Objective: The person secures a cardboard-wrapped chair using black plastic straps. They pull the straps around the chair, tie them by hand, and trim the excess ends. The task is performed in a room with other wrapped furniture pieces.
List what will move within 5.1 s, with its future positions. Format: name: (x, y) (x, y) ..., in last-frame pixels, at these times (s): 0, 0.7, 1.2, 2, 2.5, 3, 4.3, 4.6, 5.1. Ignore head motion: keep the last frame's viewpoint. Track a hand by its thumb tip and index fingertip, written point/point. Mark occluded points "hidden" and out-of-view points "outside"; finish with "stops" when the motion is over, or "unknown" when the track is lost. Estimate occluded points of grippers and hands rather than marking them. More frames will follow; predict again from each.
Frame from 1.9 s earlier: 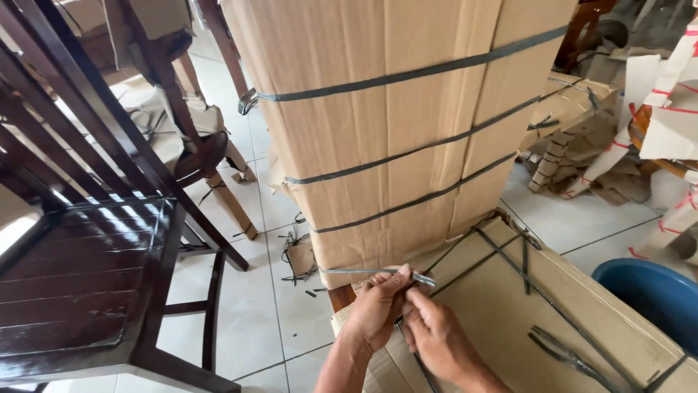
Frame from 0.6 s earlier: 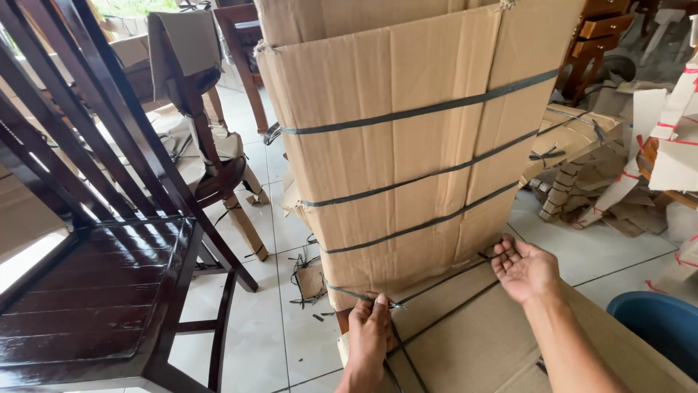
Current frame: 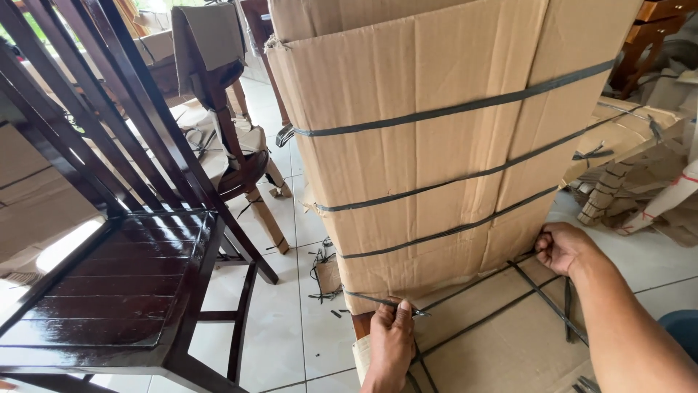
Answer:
black plastic strap: (423, 309) (424, 313) (407, 310) (324, 273) (324, 292) (302, 291) (324, 317) (312, 258) (324, 312)
left hand: (404, 299)/(401, 319) (407, 301)/(408, 316) (383, 307)/(396, 317) (303, 283)/(319, 281) (286, 299)/(295, 299) (285, 291)/(296, 282) (320, 313)/(314, 331) (295, 259)/(303, 274) (316, 302)/(323, 306)
right hand: (543, 231)/(542, 228) (541, 231)/(550, 225) (547, 231)/(554, 232) (589, 212)/(578, 200) (566, 235)/(561, 237) (566, 217)/(553, 212) (536, 230)/(530, 223) (548, 222)/(533, 210) (561, 229)/(561, 216)

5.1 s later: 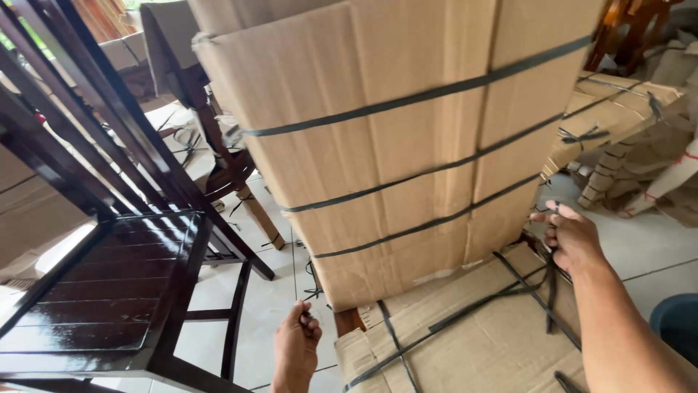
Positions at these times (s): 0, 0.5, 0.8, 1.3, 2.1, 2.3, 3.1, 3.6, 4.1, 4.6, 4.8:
black plastic strap: (309, 311) (306, 281) (370, 294) (432, 277) (418, 274) (406, 279) (408, 282) stops
left hand: (301, 302)/(308, 305) (283, 289)/(292, 292) (358, 291)/(365, 291) (418, 272)/(429, 267) (412, 273)/(430, 275) (412, 275)/(420, 280) (416, 274)/(431, 286) (418, 274)/(439, 286) stops
right hand: (549, 218)/(549, 203) (545, 195)/(540, 175) (560, 193)/(542, 181) (485, 262)/(486, 250) (442, 296)/(427, 283) (448, 311)/(435, 315) (536, 228)/(532, 222) (533, 211)/(547, 216) (538, 213)/(539, 192) (533, 223)/(536, 184) (531, 218)/(531, 177)

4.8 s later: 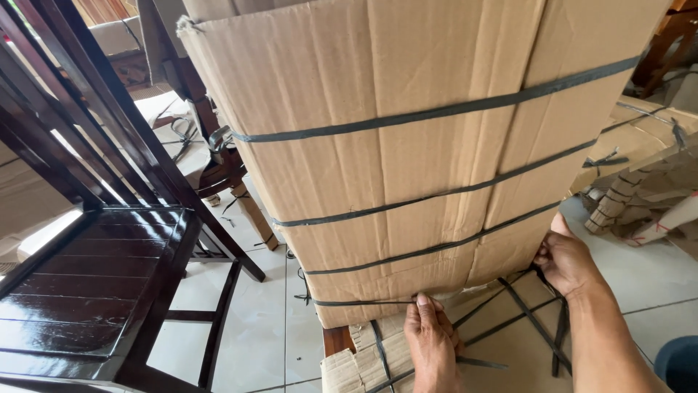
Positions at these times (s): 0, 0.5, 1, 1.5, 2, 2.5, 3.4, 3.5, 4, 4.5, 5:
black plastic strap: (406, 302) (399, 308) (397, 301) (408, 290) (365, 298) (345, 298) (352, 324) (349, 320) (326, 321) (328, 329) (331, 335)
left hand: (416, 297)/(440, 312) (408, 302)/(432, 316) (411, 297)/(423, 312) (425, 290)/(430, 314) unknown
right hand: (541, 243)/(544, 198) (545, 245)/(551, 205) (549, 238)/(556, 211) (461, 266)/(492, 236) (385, 302)/(403, 287) (362, 306)/(363, 316) (386, 337)/(395, 354) (381, 334)/(386, 348) (348, 321)/(345, 334) (342, 327)/(342, 344) (342, 334)/(339, 347)

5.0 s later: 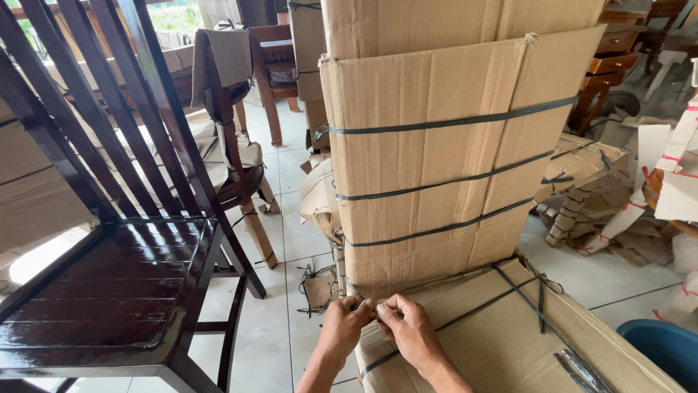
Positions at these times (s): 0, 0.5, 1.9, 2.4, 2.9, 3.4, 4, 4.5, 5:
black plastic strap: (371, 308) (370, 308) (376, 309) (376, 310) (401, 306) (402, 316) (398, 316) (406, 305) (378, 295)
left hand: (373, 300)/(374, 315) (377, 305)/(366, 324) (373, 299)/(373, 311) (372, 298)/(373, 312) (380, 297)/(384, 308) (388, 306)/(391, 318) (386, 306)/(388, 319) (390, 305)/(391, 313) (392, 300)/(392, 319)
right hand: (379, 307)/(378, 318) (383, 304)/(380, 316) (381, 322)/(391, 332) (385, 316)/(380, 317) (522, 266)/(523, 255) (519, 255)/(524, 249) (523, 239)/(527, 230) (477, 263)/(483, 247) (395, 301)/(403, 310)

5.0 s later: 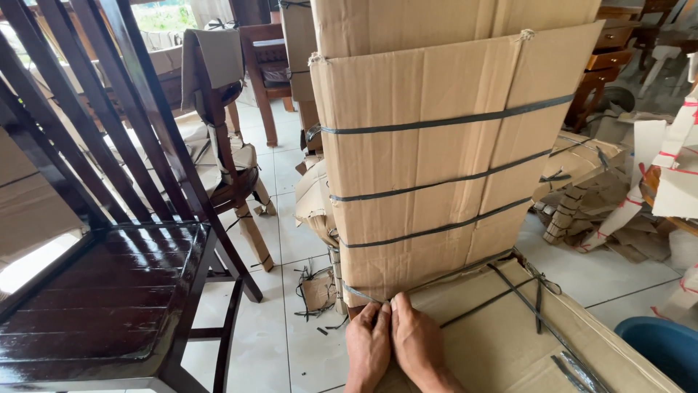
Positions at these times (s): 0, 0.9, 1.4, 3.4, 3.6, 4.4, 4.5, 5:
black plastic strap: (373, 300) (381, 308) (370, 302) (397, 280) (426, 291) (447, 304) (446, 306) (458, 298)
cardboard-wrapped chair with black straps: (436, 231) (436, 231) (436, 231) hidden (456, 234) stops
left hand: (388, 305)/(388, 325) (384, 304)/(391, 315) (383, 314)/(383, 316) (398, 280)/(406, 303) (419, 287)/(430, 312) (435, 306)/(441, 325) (435, 306)/(447, 335) (421, 308)/(421, 330)
right hand: (391, 306)/(399, 315) (382, 327)/(375, 319) (690, 371)/outside unknown

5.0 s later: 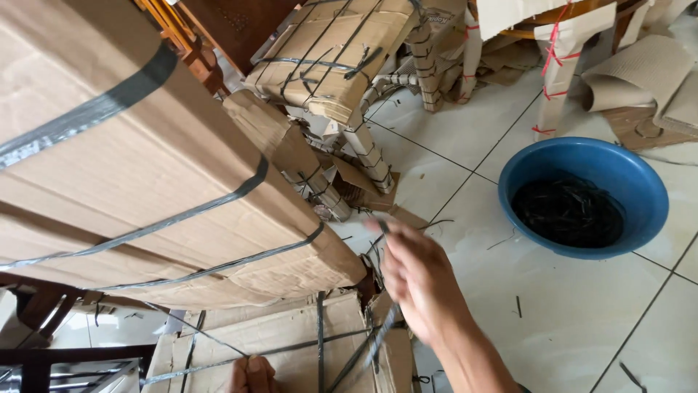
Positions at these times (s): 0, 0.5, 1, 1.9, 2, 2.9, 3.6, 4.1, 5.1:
black plastic strap: (249, 356) (287, 347) (295, 290) (293, 271) (285, 271) (308, 283) (305, 282) (305, 283) (295, 291)
left hand: (252, 357)/(269, 375) (275, 349)/(289, 370) (335, 294)/(347, 311) (396, 292)/(400, 276) (379, 291)/(384, 268) (354, 270)/(371, 278) (354, 269)/(371, 281) (341, 277)/(352, 301) (357, 280)/(363, 269)
right hand: (390, 238)/(365, 228) (304, 379)/(313, 375) (374, 334)/(370, 332) (352, 264)/(360, 270) (366, 244)/(384, 262) (455, 273)/(451, 243) (481, 258)/(479, 240) (382, 280)/(396, 300) (344, 290)/(344, 276)

